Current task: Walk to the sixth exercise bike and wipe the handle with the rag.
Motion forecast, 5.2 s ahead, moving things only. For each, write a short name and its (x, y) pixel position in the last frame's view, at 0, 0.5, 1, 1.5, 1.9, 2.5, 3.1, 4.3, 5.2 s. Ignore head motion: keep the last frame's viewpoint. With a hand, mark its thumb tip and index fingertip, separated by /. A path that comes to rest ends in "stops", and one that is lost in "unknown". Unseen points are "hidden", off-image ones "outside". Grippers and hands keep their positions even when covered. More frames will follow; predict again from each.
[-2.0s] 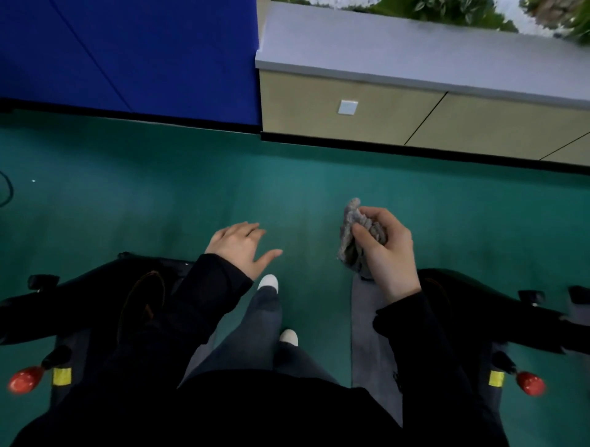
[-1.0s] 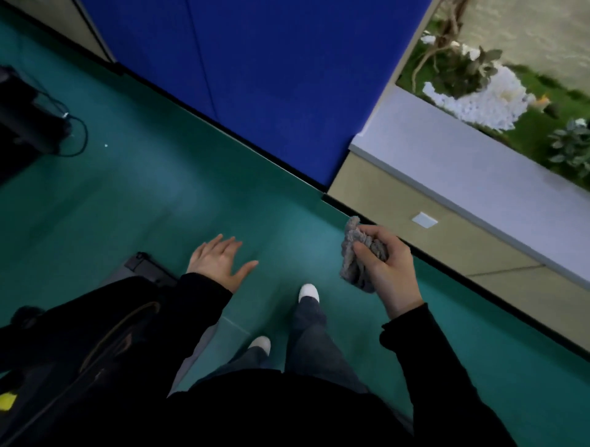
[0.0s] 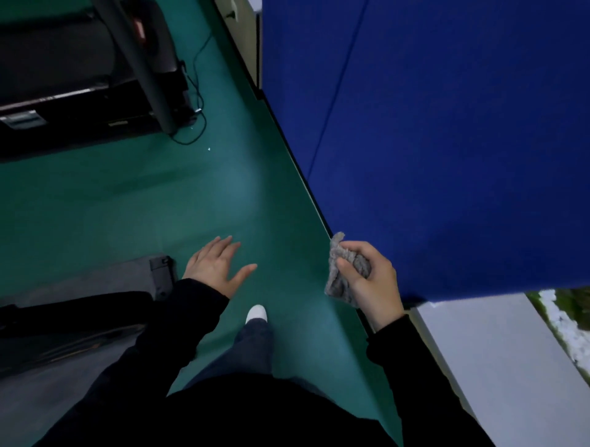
gray cleaning rag: (344, 270) (309, 158) (277, 78) (188, 46) (101, 20) outside outside outside outside
left hand: (252, 263)/(237, 238) (225, 186)/(208, 171) (215, 118)/(192, 112) (162, 109)/(135, 109) (76, 91)/(47, 97) outside outside outside outside
right hand: (336, 259)/(338, 248) (303, 152)/(301, 140) (270, 75)/(265, 66) (182, 47)/(173, 36) (94, 26)/(79, 11) outside outside outside outside

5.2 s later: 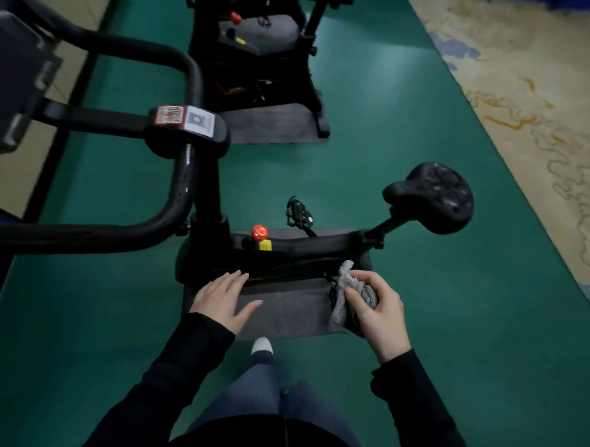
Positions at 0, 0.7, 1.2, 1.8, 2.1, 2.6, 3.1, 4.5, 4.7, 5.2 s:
gray cleaning rag: (350, 296) (308, 205) (228, 170) (11, 180) outside outside outside outside outside outside
left hand: (260, 293)/(246, 265) (234, 259)/(201, 252) (170, 281)/(128, 280) outside outside outside outside outside outside outside
right hand: (345, 290)/(347, 280) (300, 206)/(296, 195) (216, 170)/(207, 161) outside outside outside outside outside outside outside

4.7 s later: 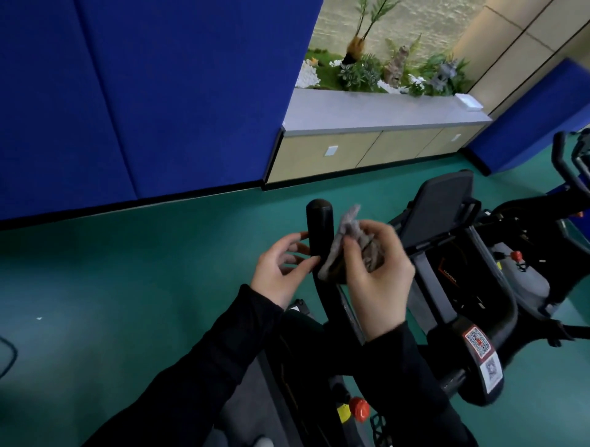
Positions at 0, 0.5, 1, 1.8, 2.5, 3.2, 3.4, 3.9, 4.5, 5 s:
gray cleaning rag: (350, 244) (305, 221) (304, 239) (329, 211) (327, 225) (338, 272) (343, 287) (349, 307) (357, 333) (358, 337)
left hand: (315, 257)/(313, 233) (323, 266)/(318, 252) (324, 265)/(318, 252) (321, 257)/(316, 245) (323, 258)/(317, 246) (301, 243)/(302, 230) (312, 248)/(307, 222) (326, 257)/(310, 222) (346, 285)/(345, 274) (346, 265)/(328, 263)
right hand: (350, 236)/(350, 229) (304, 226)/(299, 220) (300, 246)/(303, 243) (326, 203)/(320, 203) (324, 192)/(310, 207) (326, 271)/(340, 279) (332, 282)/(347, 298) (338, 284)/(333, 287) (356, 311)/(361, 320) (351, 307)/(359, 320)

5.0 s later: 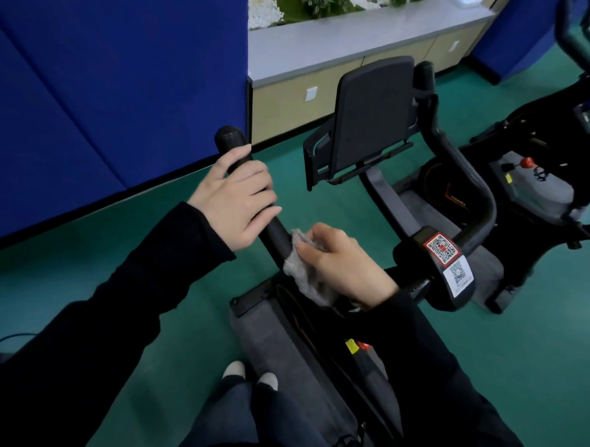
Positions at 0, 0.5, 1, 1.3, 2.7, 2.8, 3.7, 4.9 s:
gray cleaning rag: (306, 267) (318, 277) (299, 262) (309, 277) (258, 272) (252, 267) (270, 300) (331, 288)
left hand: (276, 196)/(263, 199) (272, 193)/(264, 198) (275, 197)/(265, 196) (274, 199)/(266, 198) (272, 199)/(266, 196) (271, 201)/(265, 196) (273, 200)/(266, 196) (299, 256)/(298, 245)
right hand: (294, 239)/(305, 250) (297, 247)/(309, 256) (298, 254)/(301, 254) (310, 271)/(316, 279) (268, 262)/(287, 265) (258, 251)/(278, 253) (281, 287)/(292, 296) (332, 284)/(332, 273)

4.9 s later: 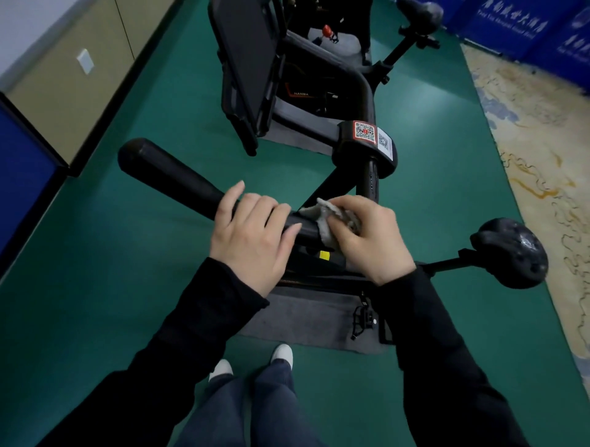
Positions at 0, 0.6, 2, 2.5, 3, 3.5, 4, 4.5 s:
gray cleaning rag: (330, 219) (348, 230) (373, 238) (361, 244) (350, 250) (378, 226) (379, 202) (376, 187)
left hand: (292, 216)/(276, 210) (291, 213)/(276, 208) (289, 212)/(277, 208) (289, 213)/(277, 207) (290, 211)/(276, 206) (336, 216)/(323, 210) (350, 211)/(332, 216) (362, 214)/(336, 214)
right hand: (329, 216)/(320, 209) (347, 223)/(335, 222) (370, 239)/(388, 218) unknown

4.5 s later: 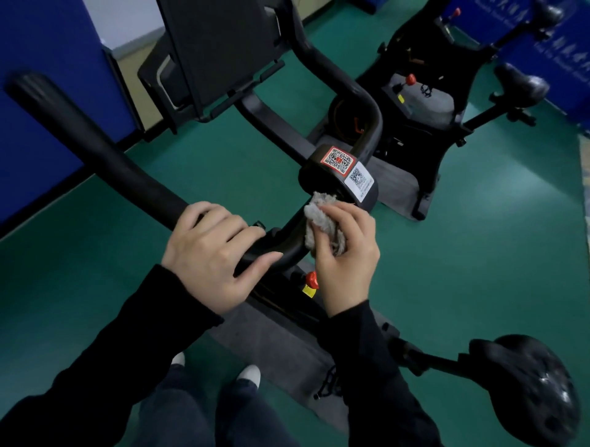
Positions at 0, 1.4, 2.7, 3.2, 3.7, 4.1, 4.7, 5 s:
gray cleaning rag: (322, 222) (333, 233) (300, 214) (308, 208) (329, 203) (334, 234) (386, 326) outside
left hand: (275, 241)/(256, 231) (289, 258)/(272, 237) (291, 257)/(273, 238) (292, 255)/(274, 237) (291, 257)/(272, 237) (289, 255)/(272, 237) (316, 285)/(306, 245) (403, 435)/(387, 367)
right hand: (319, 226)/(322, 210) (333, 223)/(332, 231) (294, 204)/(286, 200) (312, 196)/(298, 196) (334, 212)/(334, 196) (332, 235)/(339, 231) (388, 311)/(392, 316) outside

